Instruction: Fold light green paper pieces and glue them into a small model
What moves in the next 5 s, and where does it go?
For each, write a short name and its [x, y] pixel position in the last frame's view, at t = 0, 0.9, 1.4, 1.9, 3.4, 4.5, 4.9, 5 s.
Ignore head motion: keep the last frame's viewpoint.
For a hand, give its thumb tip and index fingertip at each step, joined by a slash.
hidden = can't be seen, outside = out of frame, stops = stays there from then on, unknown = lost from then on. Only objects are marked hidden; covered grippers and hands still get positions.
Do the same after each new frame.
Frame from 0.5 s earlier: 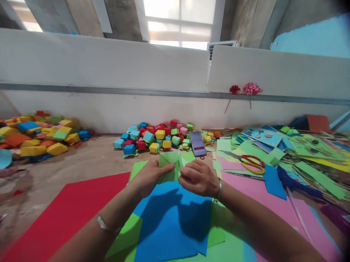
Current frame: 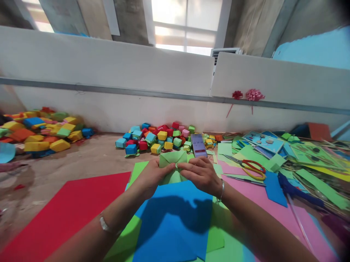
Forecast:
light green folded origami paper: [173, 164] [175, 166] [178, 162] [182, 161] [172, 163] [188, 175] stops
left hand: [182, 164]/[180, 160] [183, 169]/[182, 160] [182, 163]/[183, 162] [183, 161]/[180, 162] [182, 160]/[183, 157] [196, 178]/[194, 187] [194, 180]/[196, 194] [195, 179]/[194, 189]
right hand: [184, 173]/[180, 175] [182, 174]/[180, 168] [186, 166]/[190, 169] [187, 164]/[194, 167] [184, 179]/[173, 173] [193, 166]/[198, 174] stops

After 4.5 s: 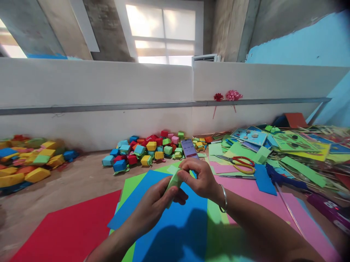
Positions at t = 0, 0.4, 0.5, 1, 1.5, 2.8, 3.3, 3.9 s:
light green folded origami paper: [174, 182] [176, 183] [175, 183] [176, 186] [174, 187] [174, 179] [174, 185] [178, 167]
left hand: [181, 183]/[183, 193] [180, 186]/[185, 199] [180, 185]/[184, 195] [179, 188]/[175, 190] [172, 184]/[174, 186] [167, 183]/[168, 183] [168, 186]/[168, 192] [165, 177]/[162, 187]
right hand: [178, 173]/[184, 180] [177, 176]/[184, 181] [178, 174]/[185, 181] [179, 177]/[188, 180] [177, 177]/[178, 168] [171, 183]/[174, 183] [171, 188]/[179, 193] [188, 176]/[178, 177]

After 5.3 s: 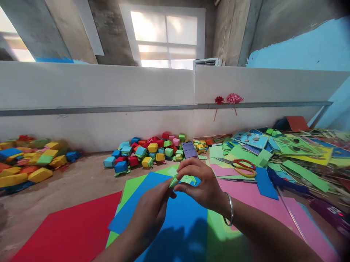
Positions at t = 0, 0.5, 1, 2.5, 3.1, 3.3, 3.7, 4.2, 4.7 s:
light green folded origami paper: [174, 183] [175, 187] [177, 186] [175, 186] [174, 187] [169, 197] [173, 204] [170, 195] [167, 186]
left hand: [172, 188]/[179, 190] [181, 188]/[182, 202] [180, 189]/[184, 180] [169, 187]/[171, 189] [177, 188]/[175, 186] [171, 185]/[168, 187] [176, 188]/[171, 188] [167, 175]/[162, 181] [165, 173]/[164, 180]
right hand: [172, 187]/[178, 183] [176, 182]/[180, 183] [179, 178]/[177, 181] [178, 179]/[179, 180] [167, 196]/[181, 198] [167, 198]/[175, 200] [171, 185]/[181, 195] [170, 182]/[180, 194] [172, 186]/[171, 192]

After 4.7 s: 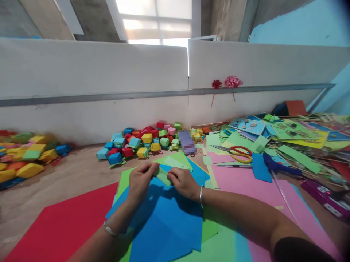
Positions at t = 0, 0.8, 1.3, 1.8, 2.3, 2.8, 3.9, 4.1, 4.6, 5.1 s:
light green folded origami paper: [163, 175] [166, 167] [164, 168] [163, 169] [166, 172] [167, 173] [163, 174] [163, 175] [167, 186] [168, 169]
left hand: [160, 163]/[159, 170] [156, 168]/[160, 161] [155, 165]/[157, 165] [159, 168]/[154, 157] [161, 168]/[157, 160] [161, 169]/[161, 163] [157, 163]/[154, 161] [156, 165]/[151, 161] [168, 170]/[165, 167] [163, 166]/[156, 164]
right hand: [168, 175]/[168, 181] [174, 166]/[169, 165] [168, 171]/[168, 168] [167, 177]/[168, 171] [168, 168]/[176, 176] [174, 167]/[172, 165] [174, 171]/[172, 170] [173, 172]/[171, 171] [171, 172]/[169, 170] [172, 169]/[170, 164]

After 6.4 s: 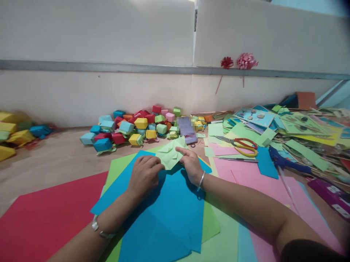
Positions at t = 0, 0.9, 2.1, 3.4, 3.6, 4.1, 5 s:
light green folded origami paper: [171, 154] [170, 170] [171, 172] [169, 175] [166, 179] [166, 180] [170, 188]
left hand: [156, 168]/[164, 171] [158, 173]/[161, 182] [165, 182]/[163, 181] [158, 174]/[155, 173] [156, 176]/[158, 168] [155, 176]/[160, 172] [162, 181]/[167, 183]
right hand: [179, 159]/[172, 148] [175, 169]/[176, 175] [177, 177]/[183, 171] [187, 180]/[190, 185] [180, 177]/[183, 179] [175, 195]/[180, 187] [181, 180]/[178, 182]

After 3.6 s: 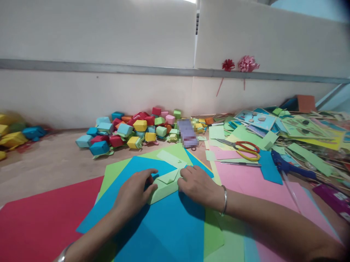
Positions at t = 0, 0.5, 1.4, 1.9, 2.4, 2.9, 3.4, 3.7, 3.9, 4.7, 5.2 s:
light green folded origami paper: [166, 184] [166, 186] [170, 194] [171, 193] [164, 190] [162, 176] [164, 196] [165, 199] [164, 197] [164, 205] [162, 215]
left hand: [156, 181]/[157, 172] [154, 181]/[159, 177] [161, 187]/[167, 189] [157, 193]/[160, 194] [134, 193]/[136, 204] [167, 180]/[166, 185] [169, 200]/[175, 189] [173, 189]/[175, 184] [173, 189]/[172, 186] [169, 188]/[169, 178] [166, 181]/[167, 180]
right hand: [181, 182]/[184, 185] [176, 202]/[181, 193] [182, 186]/[179, 187] [192, 185]/[186, 185] [192, 183]/[190, 188] [182, 179]/[187, 189] [170, 194]/[181, 193] [172, 194]/[184, 196] [171, 190]/[179, 183] [173, 187]/[169, 190] [171, 195]/[164, 197]

